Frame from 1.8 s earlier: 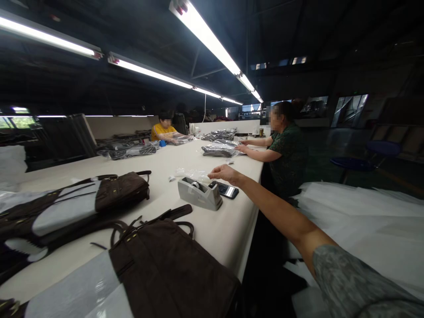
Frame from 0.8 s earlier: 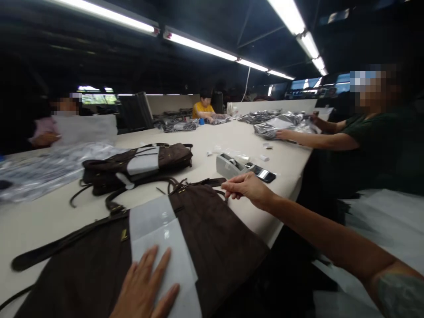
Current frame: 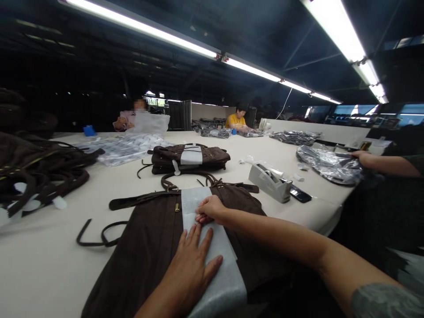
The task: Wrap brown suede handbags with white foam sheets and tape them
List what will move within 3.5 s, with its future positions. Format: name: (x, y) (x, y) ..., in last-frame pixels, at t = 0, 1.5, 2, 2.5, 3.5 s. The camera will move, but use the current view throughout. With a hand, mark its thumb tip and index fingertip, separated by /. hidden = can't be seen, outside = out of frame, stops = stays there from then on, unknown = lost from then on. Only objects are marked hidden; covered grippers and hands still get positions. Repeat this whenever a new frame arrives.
strip of clear tape: hidden hidden (293, 179) (282, 190) hidden
right hand: (195, 213)/(198, 209) (280, 179)/(283, 180) (293, 183)/(295, 186) (283, 189)/(282, 192) unknown

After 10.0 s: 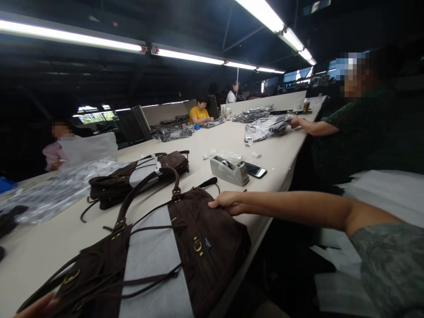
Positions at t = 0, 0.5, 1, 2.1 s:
brown suede handbag with white foam band: (149, 261) (161, 235) (159, 246) (156, 279)
right hand: (205, 214)/(207, 215) (211, 234)/(210, 233) (202, 199)/(201, 198) (185, 223)/(183, 208)

